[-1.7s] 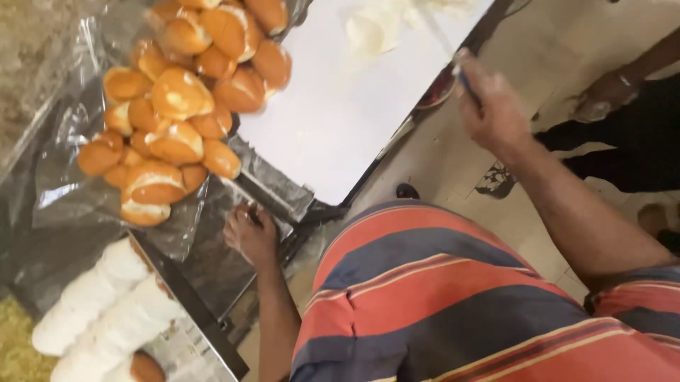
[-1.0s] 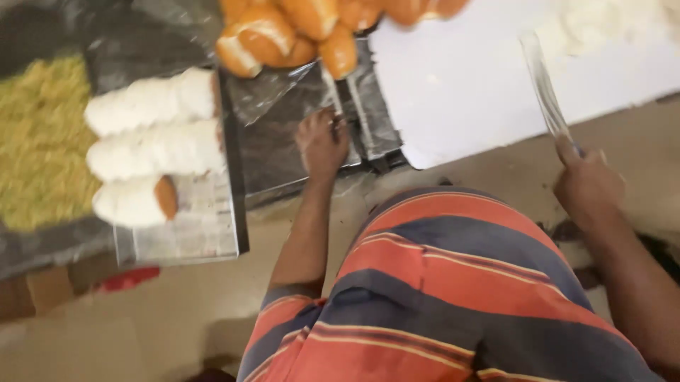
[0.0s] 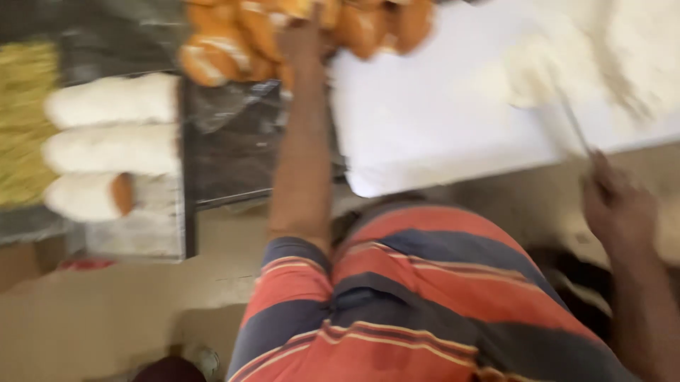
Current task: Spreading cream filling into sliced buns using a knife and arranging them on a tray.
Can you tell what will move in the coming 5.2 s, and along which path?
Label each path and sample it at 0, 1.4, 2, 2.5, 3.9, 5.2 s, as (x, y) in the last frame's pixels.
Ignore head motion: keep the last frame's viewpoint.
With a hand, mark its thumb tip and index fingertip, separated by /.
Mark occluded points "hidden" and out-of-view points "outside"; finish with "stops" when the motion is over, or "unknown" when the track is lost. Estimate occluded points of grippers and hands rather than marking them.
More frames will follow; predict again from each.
blue-handled spreading knife: (579, 133) (451, 99) (348, 130) (382, 129) (408, 112) (358, 119)
cream-filled sliced bun: (308, 11) (292, 162) (289, 178) (273, 165) (299, 119) (289, 110)
left hand: (315, 3)/(316, 18) (268, 170)/(282, 150) (253, 163)/(287, 148) (240, 149)/(274, 135) (263, 112)/(289, 100) (298, 135)/(300, 110)
right hand: (588, 179)/(600, 163) (460, 105)/(460, 110) (386, 167)/(375, 156) (426, 150)/(406, 144) (435, 150)/(429, 136) (393, 181)/(384, 146)

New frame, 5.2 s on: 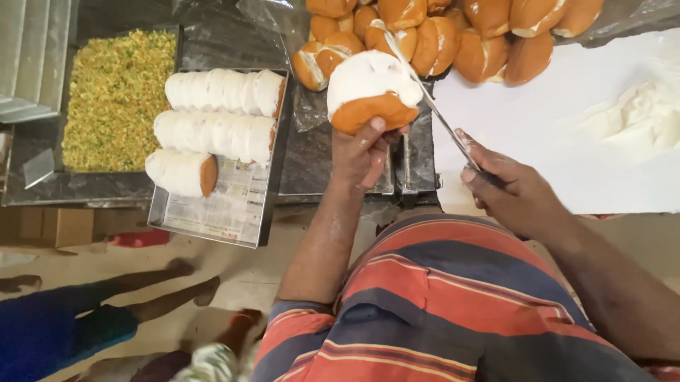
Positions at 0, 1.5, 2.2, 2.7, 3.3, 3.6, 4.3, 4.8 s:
blue-handled spreading knife: (438, 111) (515, 106) (557, 200) (484, 148) (489, 129) (480, 130) (519, 136) (456, 114)
cream-filled sliced bun: (373, 93) (355, 112) (416, 133) (416, 125) (418, 106) (424, 89) (437, 97) (427, 112)
left hand: (378, 118)/(381, 95) (329, 114)/(342, 96) (392, 120)/(415, 107) (397, 104)/(424, 101) (396, 98)/(419, 91) (394, 108)/(412, 90) (446, 135)/(430, 97) (456, 143)/(414, 91)
right hand: (465, 178)/(460, 142) (530, 177)/(515, 140) (568, 226)/(558, 203) (496, 190)/(493, 159) (516, 184)/(504, 153) (496, 172)/(492, 163) (520, 174)/(514, 133) (468, 181)/(466, 131)

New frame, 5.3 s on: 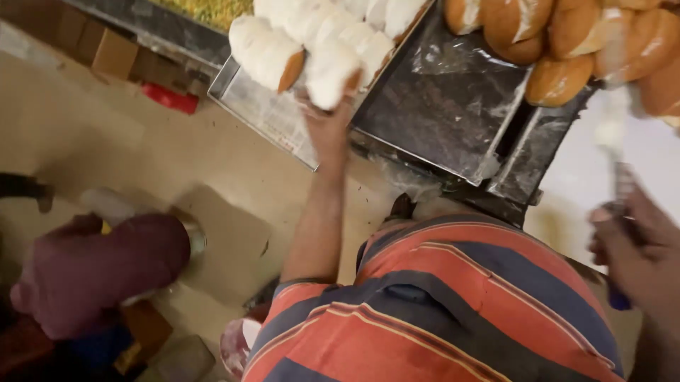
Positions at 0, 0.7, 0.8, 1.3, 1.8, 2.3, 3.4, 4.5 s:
blue-handled spreading knife: (616, 164) (658, 194) (664, 198) outside outside (676, 244) (648, 207) outside
cream-filled sliced bun: (333, 74) (289, 64) (301, 72) stops
cream-filled sliced bun: (517, 17) (517, 17) (517, 17) (520, 6) (654, 57) outside outside outside
left hand: (350, 90)/(320, 75) (303, 78)/(245, 88) (319, 69)/(265, 68) (493, 7)/(489, 9) (559, 14)/(584, 10) (651, 101)/(655, 130) (658, 82)/(651, 97) (676, 94)/outside
right hand: (599, 217)/(598, 220) (628, 223)/(637, 229) (637, 237)/(674, 212) outside outside (653, 300)/(669, 264) (654, 269)/(655, 236) (678, 227)/outside

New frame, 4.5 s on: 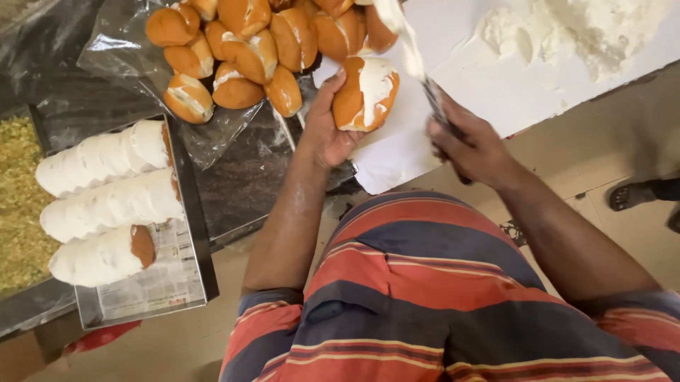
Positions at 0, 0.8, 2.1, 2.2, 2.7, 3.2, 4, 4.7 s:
blue-handled spreading knife: (425, 83) (411, 108) (399, 62) (425, 67) (397, 93) (369, 143) (385, 60) (382, 81)
cream-filled sliced bun: (365, 93) (332, 80) (344, 86) (346, 88) (356, 93) (330, 81) (330, 101) (316, 97)
left hand: (338, 72)/(366, 72) (308, 67)/(325, 62) (357, 117)/(346, 80) (364, 121)/(343, 83) (390, 117)/(331, 61) (329, 104)/(312, 86) (294, 98)/(326, 83) (290, 96)/(308, 83)
right hand: (431, 134)/(428, 88) (453, 143)/(431, 118) (434, 128)/(424, 89) (436, 118)/(431, 80) (403, 146)/(398, 89) (421, 197)/(394, 169) (394, 106)/(384, 61) (420, 112)/(399, 83)

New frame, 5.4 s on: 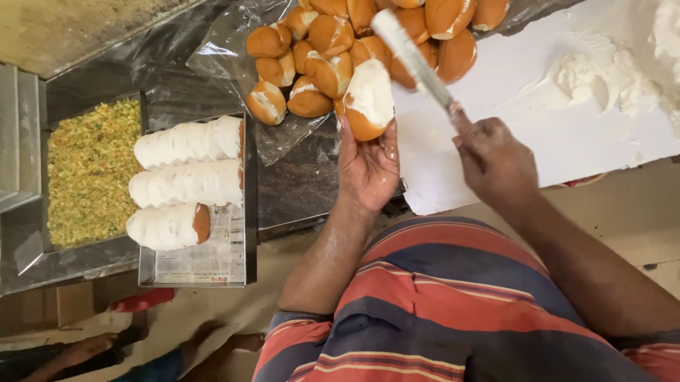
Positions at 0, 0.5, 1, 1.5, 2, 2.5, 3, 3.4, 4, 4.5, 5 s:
blue-handled spreading knife: (433, 85) (443, 130) (359, 135) (492, 141) (498, 140) (509, 146) (573, 155) (603, 136) (552, 161) (468, 146) (483, 125)
cream-filled sliced bun: (369, 100) (377, 116) (365, 130) (217, 206) (201, 219) (208, 215) stops
cream-filled sliced bun: (329, 72) (329, 72) (329, 72) (329, 72) (329, 72) (329, 72) (329, 72) (320, 54) (372, 96) (411, 130) (418, 125)
left hand: (344, 120)/(367, 101) (398, 146)/(352, 99) (398, 148)/(344, 112) (238, 203)/(213, 207) (221, 218)/(184, 252) (312, 123)/(304, 119) (316, 69)/(310, 74) (314, 58)/(291, 59) (366, 97)/(367, 83) (390, 101)/(412, 101) (393, 103)/(413, 106)
right hand: (458, 146)/(449, 113) (446, 161)/(433, 123) (402, 197)/(386, 149) (493, 168)/(500, 176) (496, 159)/(506, 168) (499, 176)/(506, 141) (563, 186)/(583, 158) (595, 182)/(614, 153) (564, 186)/(564, 161) (491, 189)/(487, 153) (522, 172)/(502, 147)

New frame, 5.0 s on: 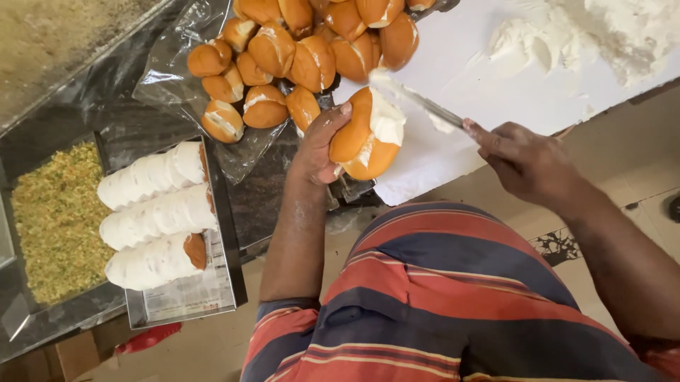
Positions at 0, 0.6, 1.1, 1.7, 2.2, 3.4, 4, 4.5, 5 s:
blue-handled spreading knife: (441, 112) (427, 131) (404, 126) (408, 118) (392, 100) (407, 115) (329, 156) (343, 128) (370, 121)
cream-filled sliced bun: (368, 134) (349, 105) (342, 113) (329, 88) (337, 75) (330, 111) (317, 111) (347, 167) (335, 157)
left hand: (346, 108)/(368, 106) (325, 88)/(344, 79) (319, 98)/(342, 90) (307, 76)/(324, 68) (317, 91)/(334, 73) (369, 134)/(300, 92) (360, 128)/(308, 96) (324, 160)/(344, 121) (317, 136)/(330, 115)
right hand: (489, 152)/(464, 131) (452, 172)/(439, 147) (437, 161)/(419, 137) (458, 149)/(434, 122) (425, 150)/(411, 118) (416, 145)/(398, 108) (387, 193)/(356, 160) (394, 164)/(368, 133) (423, 145)/(395, 123)

